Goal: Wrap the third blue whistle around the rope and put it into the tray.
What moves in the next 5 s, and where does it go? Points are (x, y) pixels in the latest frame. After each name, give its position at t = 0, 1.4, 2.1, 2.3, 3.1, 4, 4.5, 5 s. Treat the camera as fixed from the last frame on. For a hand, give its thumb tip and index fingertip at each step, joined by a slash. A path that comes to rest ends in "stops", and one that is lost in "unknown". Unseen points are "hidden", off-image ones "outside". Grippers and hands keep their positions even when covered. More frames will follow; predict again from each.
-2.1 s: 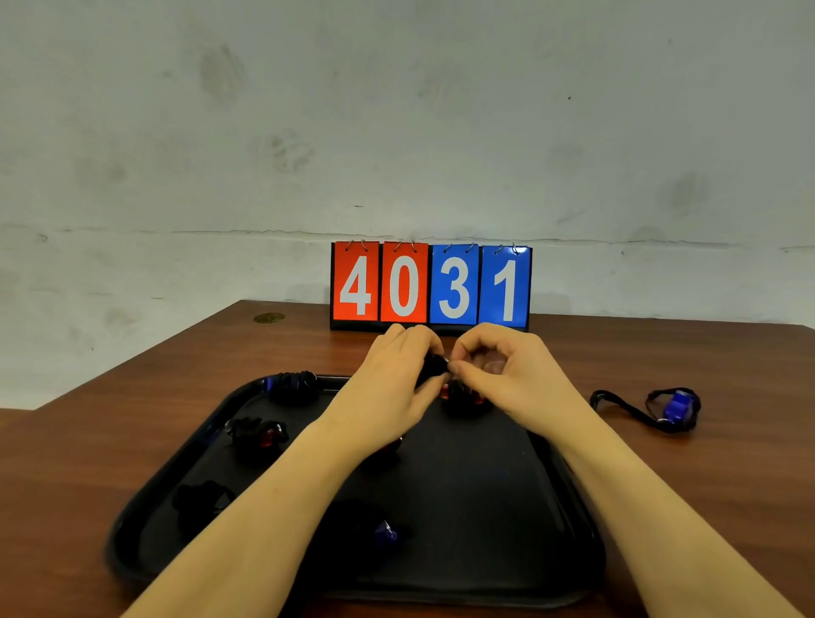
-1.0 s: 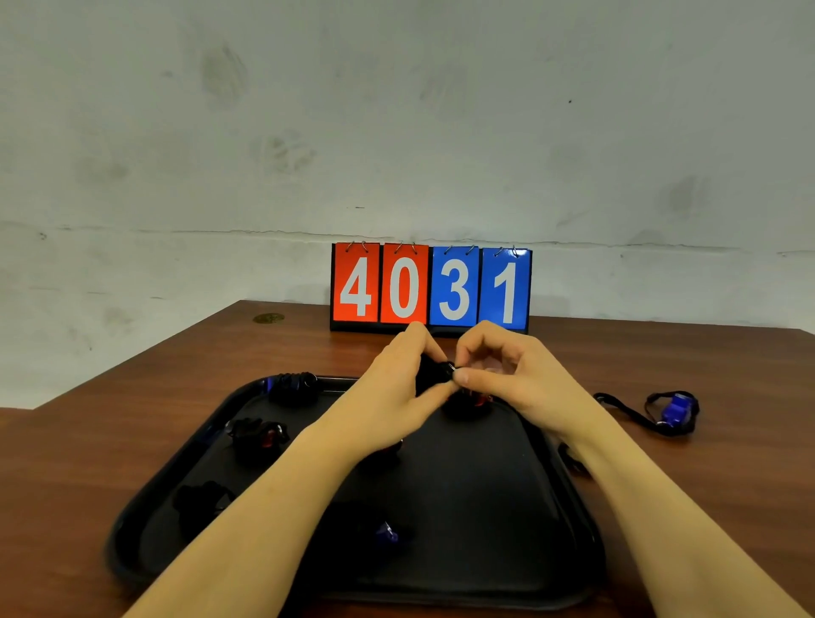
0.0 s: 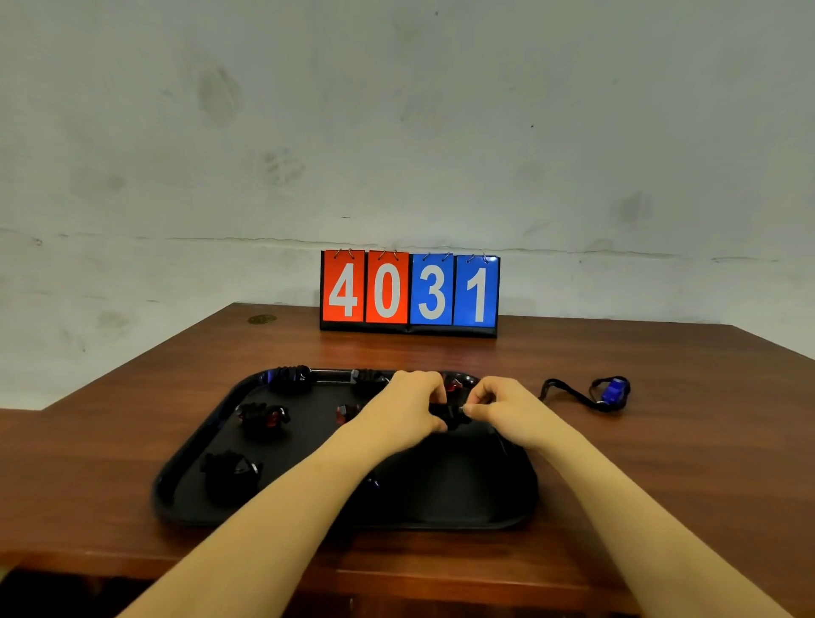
blue whistle with black lanyard: (613, 392) (625, 386) (589, 392) (587, 394) (526, 429) (415, 379) (440, 323) (427, 322)
left hand: (449, 424)/(446, 396) (521, 366)/(523, 364) (424, 309)/(433, 309) (424, 315)/(430, 308) (505, 371)/(487, 367) (422, 285)/(422, 294) (432, 324)/(432, 311) (414, 320)/(414, 310)
right hand: (459, 406)/(465, 411) (554, 397)/(548, 371) (509, 400)/(502, 395) (516, 382)/(509, 386) (495, 274)/(472, 286) (413, 345)/(410, 352) (456, 305)/(448, 308) (442, 314)/(436, 313)

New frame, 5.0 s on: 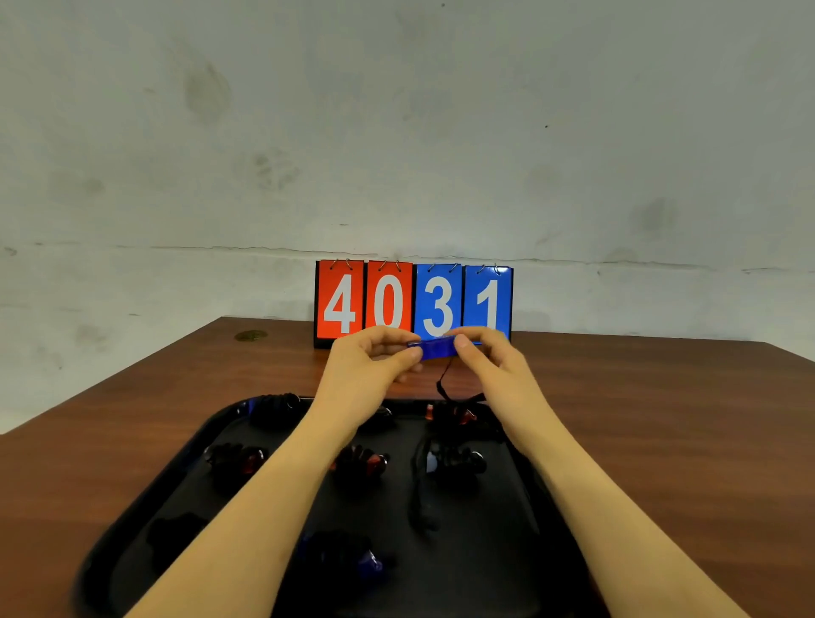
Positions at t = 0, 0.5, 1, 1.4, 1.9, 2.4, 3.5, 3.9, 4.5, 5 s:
blue whistle with black lanyard: (437, 348) (409, 332) (423, 346) (416, 329) (421, 356) (434, 384) (436, 342) (423, 357) (444, 392) (455, 375)
left hand: (420, 345)/(421, 333) (385, 336)/(386, 318) (398, 348)/(401, 333) (392, 344)/(396, 329) (402, 354)/(401, 347) (421, 378)/(431, 363) (409, 357)/(405, 340) (403, 358)/(398, 348) (423, 385)/(428, 374) (427, 376)/(434, 361)
right hand: (454, 338)/(446, 335) (462, 336)/(455, 357) (491, 332)/(471, 327) (480, 345)/(472, 328) (407, 396)/(396, 385) (426, 375)/(415, 360) (428, 373)/(422, 373) (420, 379)/(413, 379) (444, 360)/(440, 349) (457, 356)/(453, 345)

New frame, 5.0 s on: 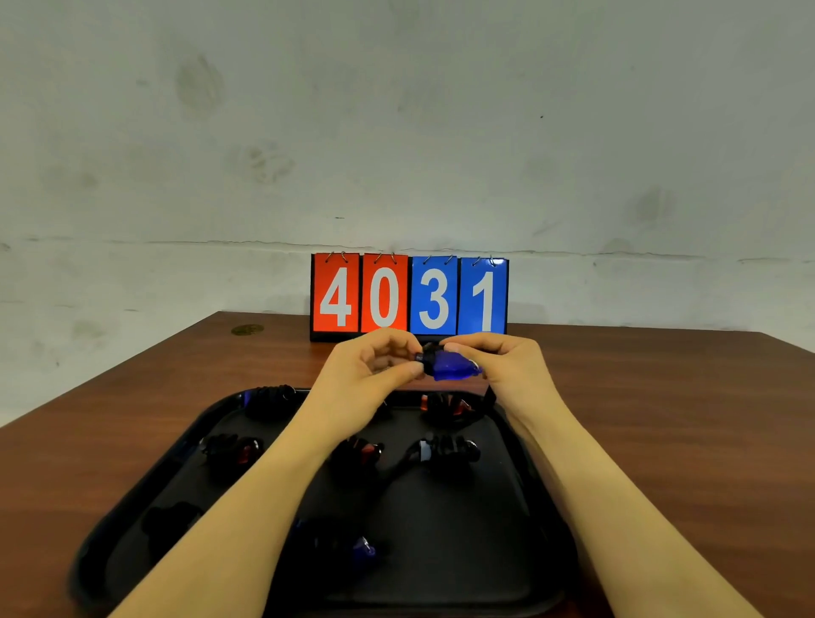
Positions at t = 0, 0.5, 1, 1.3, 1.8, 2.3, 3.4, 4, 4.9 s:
blue whistle with black lanyard: (448, 364) (414, 334) (406, 343) (421, 356) (442, 376) (439, 348) (428, 365) (442, 358) (406, 348)
left hand: (420, 365)/(427, 350) (391, 341)/(391, 328) (384, 344)/(384, 333) (399, 353)/(402, 344) (418, 369)/(426, 361) (412, 355)/(415, 341) (407, 363)/(412, 353) (417, 359)/(422, 351) (383, 345)/(393, 316)
right hand: (450, 346)/(446, 335) (419, 367)/(413, 370) (422, 355)/(412, 354) (436, 341)/(428, 336) (442, 347)/(439, 342) (440, 358)/(432, 357) (442, 339)/(437, 333) (451, 338)/(445, 334) (428, 365)/(418, 357)

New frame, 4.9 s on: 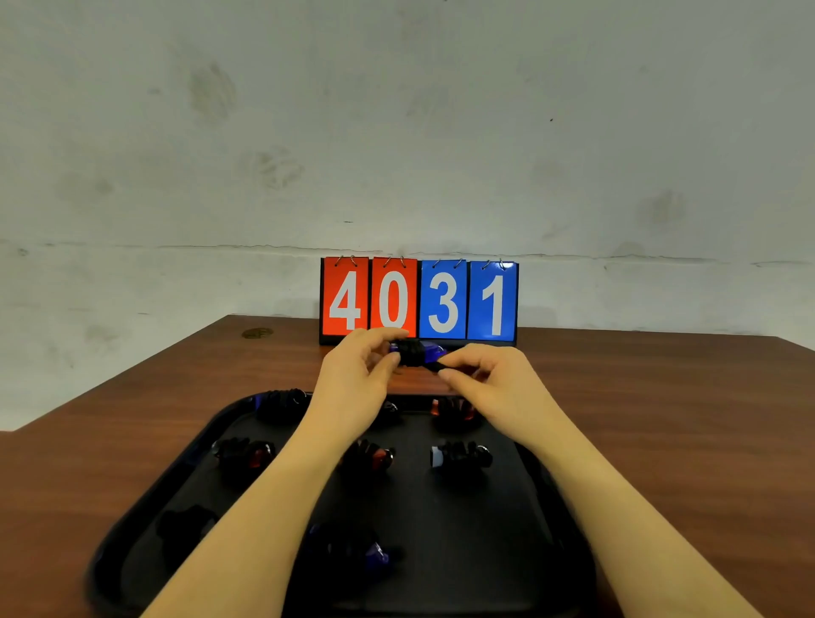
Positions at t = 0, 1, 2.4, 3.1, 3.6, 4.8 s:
blue whistle with black lanyard: (418, 353) (424, 366) (424, 356) (413, 365) (414, 369) (404, 367)
left hand: (394, 350)/(404, 321) (429, 375)/(428, 347) (435, 368)/(437, 329) (432, 374)/(429, 353) (424, 378)/(430, 354) (422, 352)/(426, 354)
right hand: (440, 369)/(429, 362) (444, 362)/(435, 350) (443, 353)/(436, 354) (437, 363)/(437, 348) (445, 360)/(433, 349) (426, 371)/(422, 361)

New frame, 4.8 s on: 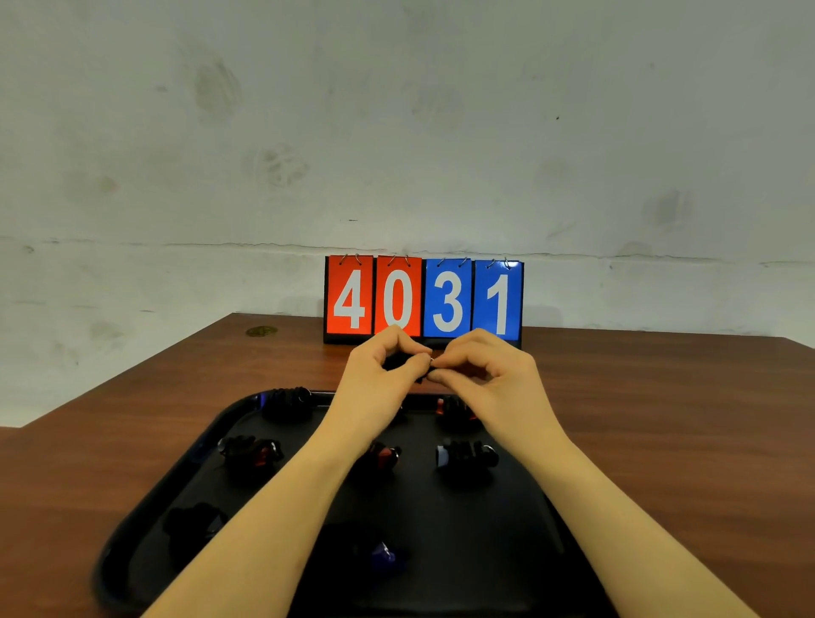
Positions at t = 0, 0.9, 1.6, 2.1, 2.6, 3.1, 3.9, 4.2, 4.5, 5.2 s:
blue whistle with black lanyard: (410, 366) (409, 366) (425, 379) (425, 382) (433, 383) (426, 373) (425, 367) (419, 364) (414, 360) (425, 369)
left hand: (428, 351)/(432, 353) (420, 360)/(427, 351) (453, 390)/(450, 363) (454, 390)/(451, 364) (446, 391)/(451, 359) (442, 380)/(435, 354) (442, 376)/(428, 348) (442, 368)/(417, 340) (439, 369)/(414, 337) (444, 378)/(428, 345)
right hand: (432, 370)/(428, 360) (432, 370)/(419, 354) (441, 381)/(445, 377) (444, 380)/(441, 378) (440, 393)/(449, 386) (440, 374)/(442, 369) (444, 367)/(442, 359) (440, 362)/(429, 351) (434, 373)/(432, 369) (441, 368)/(439, 367)

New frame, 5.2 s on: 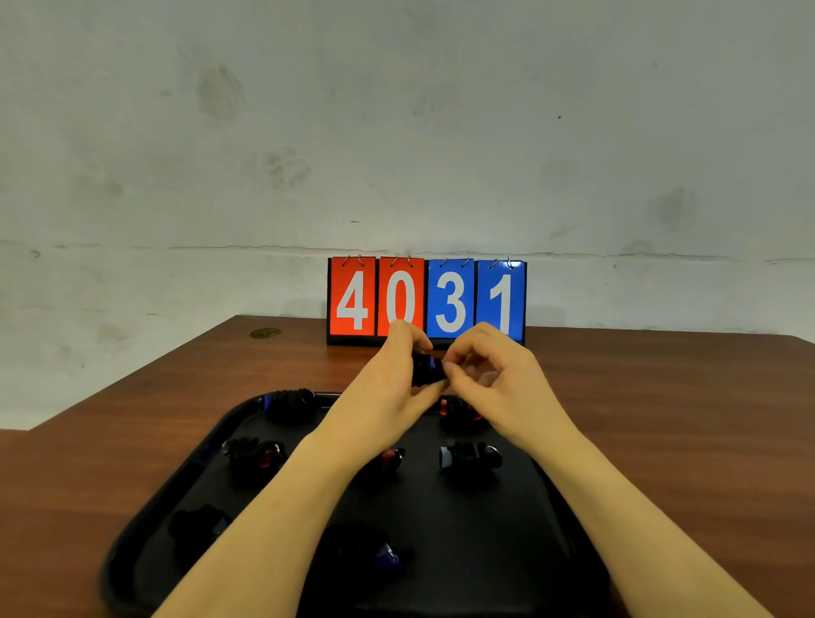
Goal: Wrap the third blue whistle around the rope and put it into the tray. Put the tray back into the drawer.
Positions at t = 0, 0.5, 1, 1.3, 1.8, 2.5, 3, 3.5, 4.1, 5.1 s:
black whistle with black lanyard: (470, 456) (470, 456) (470, 456) (470, 456) (470, 456) (472, 457) (466, 446) (457, 434) (439, 450) outside
blue whistle with black lanyard: (428, 370) (434, 362) (460, 404) (495, 502) (507, 532) (494, 537) (488, 521) (472, 503) (435, 573) hidden
black plastic tray: (367, 494) (367, 494) (367, 494) (367, 494) (367, 494) (366, 497) (365, 480) (358, 458) (277, 468) hidden
left hand: (447, 378)/(430, 346) (460, 370)/(439, 346) (475, 413)/(467, 362) (514, 529)/(492, 476) (538, 555)/(504, 500) (240, 461)/(210, 458) (252, 442)/(218, 429) (252, 420)/(195, 427) (115, 450)/(48, 433) unknown
right hand: (444, 368)/(442, 367) (451, 351)/(456, 361) (486, 379)/(490, 397) (516, 475)/(531, 501) (531, 500)/(542, 521) (515, 470)/(551, 466) (511, 449)/(535, 455) (503, 435)/(526, 450) (500, 454)/(560, 447) unknown

